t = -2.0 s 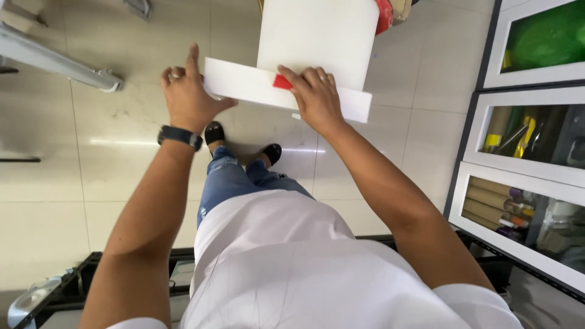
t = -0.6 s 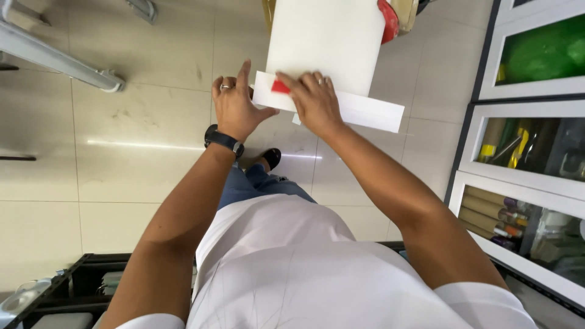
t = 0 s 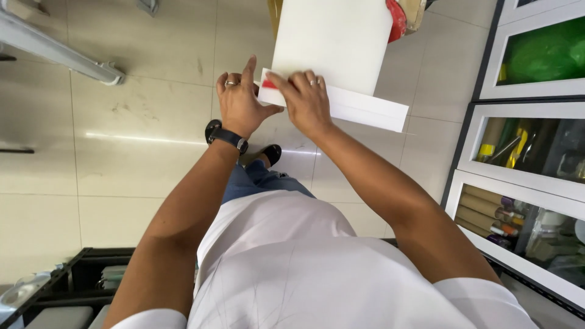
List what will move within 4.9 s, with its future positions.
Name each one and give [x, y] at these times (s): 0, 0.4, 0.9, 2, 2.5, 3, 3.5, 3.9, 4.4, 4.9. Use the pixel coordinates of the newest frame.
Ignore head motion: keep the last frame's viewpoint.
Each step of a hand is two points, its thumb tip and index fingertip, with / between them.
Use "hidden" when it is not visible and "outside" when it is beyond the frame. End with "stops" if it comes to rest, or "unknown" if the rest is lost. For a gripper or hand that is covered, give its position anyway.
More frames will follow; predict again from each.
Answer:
red plastic squeegee: [271, 84] [268, 99] [358, 100] [269, 82] [371, 110] [333, 108] [266, 87] [268, 83] [263, 97] [353, 115]
left hand: [282, 109]/[252, 58] [282, 104]/[252, 59] [283, 109]/[257, 58] [281, 108]/[250, 56] [260, 90]/[253, 58] [260, 89]/[256, 66] [257, 88]/[257, 65] [258, 87]/[256, 63] [252, 82]/[255, 65] [259, 106]/[257, 51]
right hand: [290, 88]/[270, 73] [287, 99]/[266, 92] [368, 105]/[360, 91] [291, 91]/[269, 71] [368, 121]/[386, 102] [328, 121]/[341, 109] [269, 105]/[274, 80] [277, 94]/[271, 75] [277, 106]/[269, 95] [346, 124]/[360, 118]

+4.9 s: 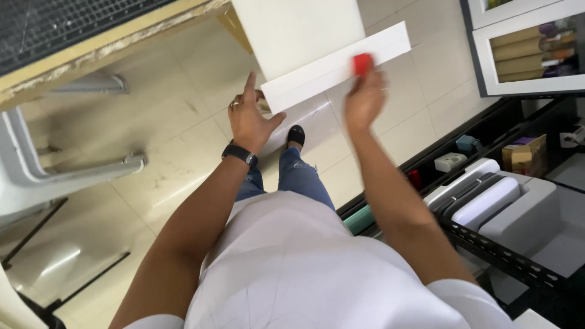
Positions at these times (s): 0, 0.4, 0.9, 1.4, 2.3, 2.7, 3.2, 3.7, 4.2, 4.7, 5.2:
red plastic squeegee: [363, 65] [364, 65] [326, 68] [301, 78] [270, 99] [281, 92] [303, 84] [393, 55] [379, 66] [376, 52] [376, 62]
white paper-covered cardboard box tray: [335, 68] [337, 69] [328, 69] [307, 81] [303, 83] [303, 83] [301, 84] [312, 83] [303, 86] stops
left hand: [281, 116]/[252, 73] [287, 112]/[256, 70] [278, 113]/[246, 73] [257, 124]/[221, 83] [251, 125]/[216, 86] [251, 126]/[217, 86] [250, 129]/[216, 87] [274, 123]/[230, 78] [341, 86]/[341, 71] stops
right hand: [361, 77]/[371, 63] [362, 78]/[373, 58] [329, 85]/[331, 72] [309, 92]/[307, 75] [281, 117]/[273, 94] [293, 109]/[281, 86] [316, 100]/[304, 79] [395, 63]/[398, 46] [387, 66]/[383, 62] [385, 52]/[380, 48] [384, 61]/[379, 60]

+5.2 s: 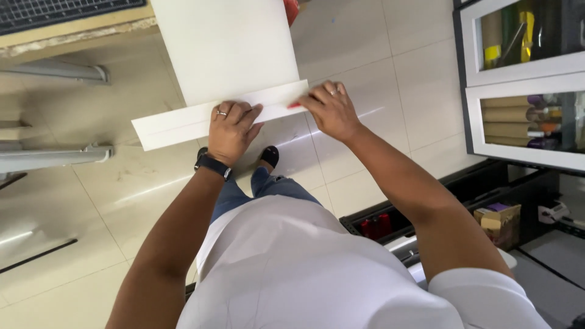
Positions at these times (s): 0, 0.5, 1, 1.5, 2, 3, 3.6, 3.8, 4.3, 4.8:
red plastic squeegee: [295, 104] [296, 107] [303, 101] [298, 103] [275, 110] [296, 102] [240, 117] [316, 103] [254, 110] [272, 112]
left hand: [261, 120]/[260, 108] [253, 122]/[250, 110] [252, 122]/[251, 111] [241, 125]/[244, 112] [228, 129]/[231, 113] [223, 130]/[224, 114] [223, 130]/[224, 114] [218, 130]/[220, 115] [204, 132]/[201, 119] [165, 148]/[122, 101]
right hand: [303, 105]/[300, 103] [306, 105]/[299, 103] [310, 114]/[310, 92] [302, 119]/[307, 99] [283, 128]/[282, 103] [301, 121]/[304, 99] [247, 132]/[247, 109] [321, 122]/[326, 97] [258, 127]/[261, 107] [278, 121]/[285, 102]

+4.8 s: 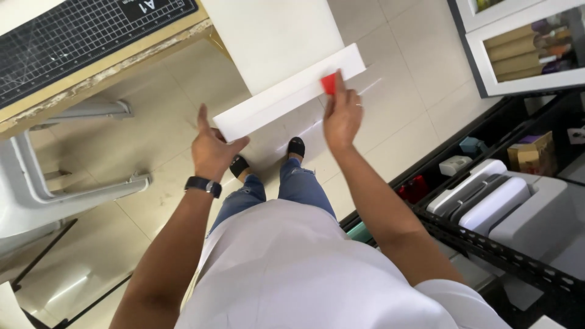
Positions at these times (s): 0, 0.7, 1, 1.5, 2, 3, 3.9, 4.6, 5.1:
red plastic squeegee: [329, 84] [326, 79] [321, 84] [263, 111] [276, 109] [268, 112] [355, 66] [292, 20] [292, 20]
white paper-covered cardboard box tray: [290, 93] [322, 77] [323, 78] [325, 72] [326, 74] [324, 77] [292, 93] [302, 110] [273, 187]
left hand: [248, 139]/[202, 105] [266, 129]/[238, 94] [266, 130]/[240, 95] [261, 115]/[257, 113] [260, 115]/[260, 115] [271, 120]/[259, 112] [247, 139]/[235, 129] [272, 176]/[259, 166] [271, 232]/[270, 218]
right hand: [334, 92]/[343, 70] [329, 91]/[335, 76] [323, 97]/[326, 73] [275, 119]/[262, 102] [285, 110]/[269, 101] [275, 122]/[272, 101] [359, 82]/[366, 71] [287, 134]/[269, 102] [302, 175]/[283, 152]

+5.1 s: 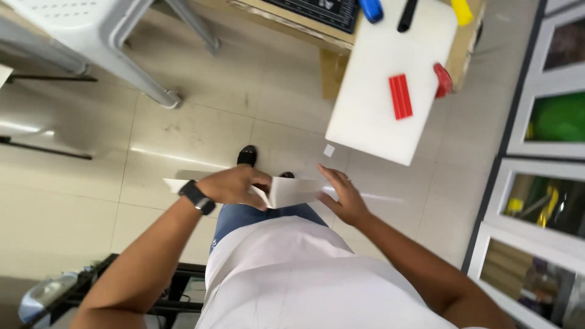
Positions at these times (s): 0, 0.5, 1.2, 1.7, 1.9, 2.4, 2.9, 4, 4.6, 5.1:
red plastic squeegee: [400, 97] [400, 97] [400, 97] [400, 97] [400, 97] [400, 97] hidden [393, 87] stops
white paper-covered cardboard box tray: [270, 192] [139, 134] outside outside outside outside outside hidden hidden hidden
white paper-covered cardboard box tray: hidden hidden outside outside outside outside [436, 24] [328, 149] [339, 152] [332, 157]
small roller with yellow handle: [461, 9] [461, 9] [461, 9] [461, 9] [461, 9] [461, 9] [461, 9] [461, 9] outside outside
left hand: [269, 209]/[276, 199] [186, 189]/[210, 184] outside outside outside outside outside [368, 134]/[361, 146] [374, 122]/[369, 130] [387, 129]/[368, 126]
right hand: [317, 195]/[319, 167] [191, 89]/[180, 101] outside outside outside outside outside [390, 108]/[392, 95] outside outside

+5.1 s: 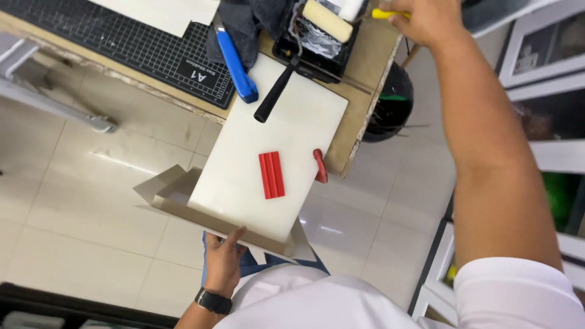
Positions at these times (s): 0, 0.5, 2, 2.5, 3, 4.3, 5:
white paper-covered cardboard box tray: [224, 228] [230, 225] [228, 196] [227, 197] [238, 195] [247, 193] [245, 193]
small roller with yellow handle: [377, 14] outside [301, 264] [245, 243] [215, 230] [197, 220] [194, 220]
left hand: [243, 227]/[228, 218] [230, 236]/[224, 233] [216, 236]/[218, 232] [214, 238]/[218, 233] [212, 237]/[220, 234] stops
right hand: [391, 18]/[386, 4] [373, 6]/outside [314, 284]/[300, 276] [262, 262]/[244, 254] [233, 248]/[212, 239] [204, 239]/[206, 228] [200, 241]/[202, 230]

